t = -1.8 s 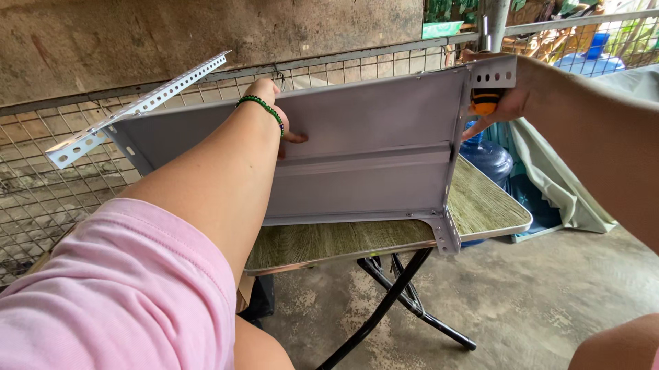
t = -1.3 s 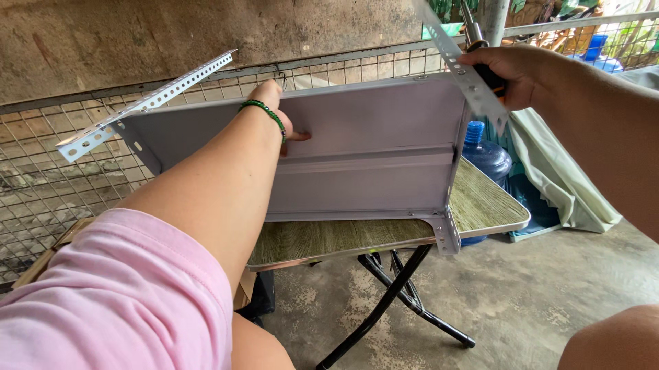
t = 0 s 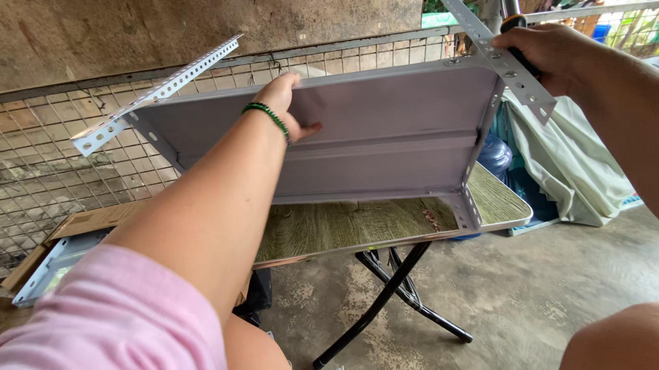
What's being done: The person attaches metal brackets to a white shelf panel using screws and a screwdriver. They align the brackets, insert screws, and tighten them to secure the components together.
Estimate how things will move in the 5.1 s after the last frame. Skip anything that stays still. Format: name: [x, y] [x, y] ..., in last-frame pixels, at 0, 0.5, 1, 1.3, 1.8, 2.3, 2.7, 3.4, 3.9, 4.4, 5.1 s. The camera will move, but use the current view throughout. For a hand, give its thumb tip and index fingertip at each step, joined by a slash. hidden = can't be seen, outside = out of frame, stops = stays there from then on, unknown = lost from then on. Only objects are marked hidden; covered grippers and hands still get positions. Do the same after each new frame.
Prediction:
white metal shelf panel with slotted brackets: [329, 139] [338, 154] [335, 156] [338, 157] [350, 137] [364, 121] [381, 142] [391, 163] [390, 167] [390, 166] [385, 168]
black and orange screwdriver: [517, 36] [520, 53] [555, 79] [561, 74] [619, 57] [609, 82] [591, 112] [572, 153] [570, 164] [573, 181] [550, 190]
left hand: [297, 80]/[300, 90] [171, 88]/[164, 100] [171, 101]/[168, 122] [165, 105]/[161, 119] [141, 75]/[134, 88] [164, 108]/[154, 111] [216, 163]/[207, 159] [263, 181]/[245, 170] [268, 183]/[254, 175] [270, 183]/[261, 174] [262, 180]/[268, 175]
right hand: [496, 43]/[501, 53] [504, 52]/[503, 73] [534, 38]/[514, 76] [544, 39]/[533, 66] [606, 24]/[582, 42] [582, 82]/[558, 82] [568, 117]/[560, 105] [552, 147]/[558, 142] [549, 159]/[561, 156] [553, 174]/[564, 169] [527, 194]/[547, 189]

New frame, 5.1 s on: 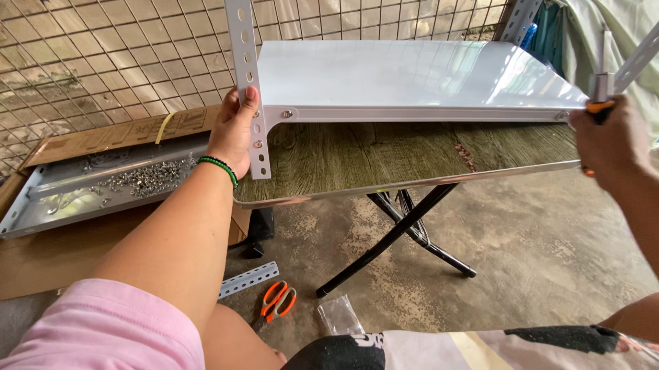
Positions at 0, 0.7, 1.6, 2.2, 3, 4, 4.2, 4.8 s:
white metal shelf panel with slotted brackets: [407, 79] [401, 87] [384, 82] [374, 95] [378, 94] [359, 93] stops
black and orange screwdriver: [599, 111] [363, 184] [309, 213] [323, 228] [315, 216] [311, 199] stops
left hand: [252, 90]/[260, 88] [251, 97]/[263, 88] [266, 101]/[271, 87] [284, 107]/[282, 98] [294, 126]/[291, 131] [280, 152]/[294, 146] stops
right hand: [568, 117]/[595, 110] [352, 193]/[353, 175] [301, 222]/[306, 211] [315, 222]/[318, 204] [306, 231]/[326, 227] [305, 184]/[296, 196] [308, 212]/[315, 193] [308, 185]/[303, 192]

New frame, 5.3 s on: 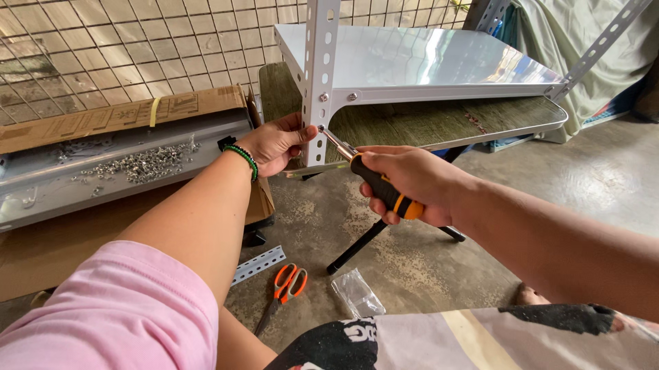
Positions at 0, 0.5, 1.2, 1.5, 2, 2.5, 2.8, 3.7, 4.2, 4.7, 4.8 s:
black and orange screwdriver: [369, 173] [367, 173] [367, 145] [367, 143] [366, 136] [382, 113] [367, 134] [375, 142] [378, 148] [385, 131] [382, 148]
left hand: [312, 129]/[316, 126] [305, 94]/[320, 110] [297, 71]/[316, 87] [297, 72]/[316, 92] [299, 71]/[316, 90] [299, 70]/[316, 82] [297, 72]/[312, 85] [292, 77]/[310, 89] stops
right hand: [370, 159]/[359, 158] [370, 155]/[357, 164] [361, 144]/[349, 135] [358, 143]/[349, 134] [360, 132]/[361, 141] [372, 108]/[350, 127] [369, 118]/[356, 132] [370, 158]/[368, 119] [376, 126]/[361, 126] [379, 115]/[349, 125] [381, 119]/[357, 135]

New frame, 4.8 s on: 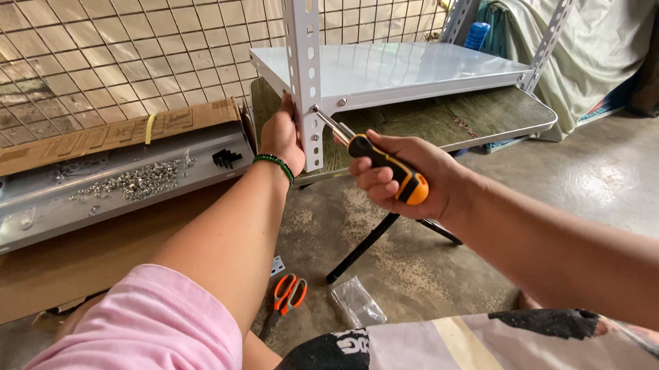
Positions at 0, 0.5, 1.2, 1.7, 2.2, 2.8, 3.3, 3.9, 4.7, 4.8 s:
black and orange screwdriver: [371, 154] [374, 144] [363, 149] [361, 153] [360, 154] [400, 146] [400, 143] [401, 140] [400, 149] [406, 145]
left hand: [284, 92]/[304, 96] [283, 89]/[303, 91] [284, 91]/[306, 94] [283, 92]/[305, 96] [284, 92]/[301, 101] [305, 94]/[325, 114] [326, 123]/[333, 109] [329, 125]/[337, 111] [325, 127]/[333, 111] [326, 127]/[331, 114]
right hand: [368, 125]/[345, 142] [368, 156]/[384, 149] [366, 136]/[347, 151] [364, 138]/[347, 160] [368, 141]/[345, 162] [398, 153]/[398, 152] [400, 152]/[400, 154] [408, 142]/[416, 153] [399, 155]/[402, 156] [398, 157]/[405, 154]

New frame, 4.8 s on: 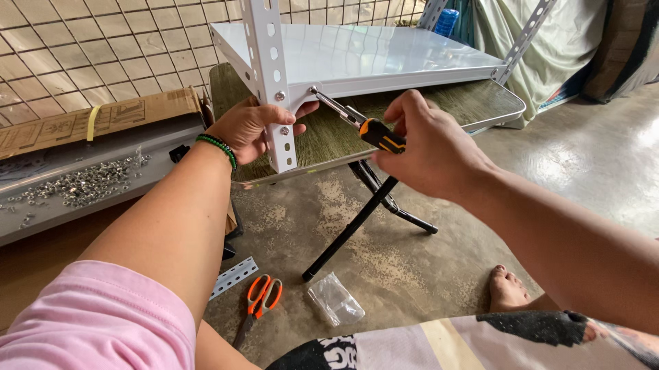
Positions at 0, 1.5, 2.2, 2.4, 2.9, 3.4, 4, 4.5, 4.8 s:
black and orange screwdriver: [377, 134] [375, 139] [371, 127] [371, 134] [367, 131] [369, 127] [373, 132] [372, 149] [366, 158]
left hand: [294, 117]/[299, 103] [287, 114]/[288, 113] [286, 116]/[290, 111] [286, 116]/[289, 114] [287, 114]/[289, 112] [288, 115]/[290, 116] [288, 115]/[292, 116] [286, 115]/[291, 109] [287, 114]/[291, 109]
right hand: [369, 147]/[377, 144] [369, 139]/[366, 144] [373, 130]/[360, 142] [369, 138]/[370, 137] [378, 120]/[363, 136] [374, 134]/[385, 130] [360, 155]/[383, 136] [383, 138]/[372, 153] [379, 157]/[362, 143]

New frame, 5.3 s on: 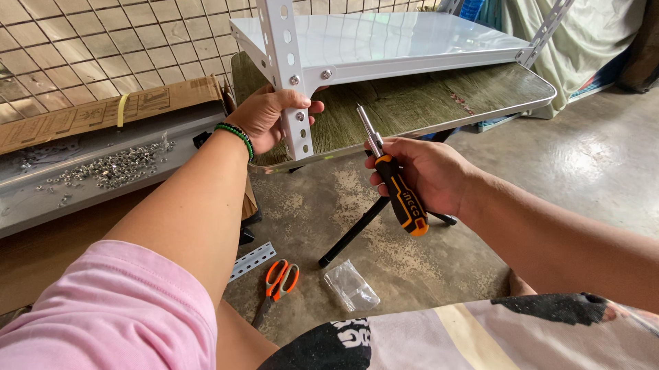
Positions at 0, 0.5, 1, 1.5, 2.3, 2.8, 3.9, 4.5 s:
black and orange screwdriver: [391, 175] [379, 176] [384, 172] [364, 166] [376, 165] [378, 168] [393, 157] [397, 153]
left hand: [306, 101]/[311, 93] [305, 101]/[293, 84] [310, 102]/[299, 83] [321, 103]/[295, 85] [316, 110]/[277, 89] [324, 88]/[316, 72] [375, 142]/[376, 117] [376, 130]/[378, 116]
right hand: [387, 140]/[373, 147] [371, 144]/[352, 153] [376, 128]/[352, 150] [363, 139]/[345, 119] [370, 142]/[356, 126] [374, 143]/[363, 137] [390, 149]/[380, 147] [395, 146]/[382, 144]

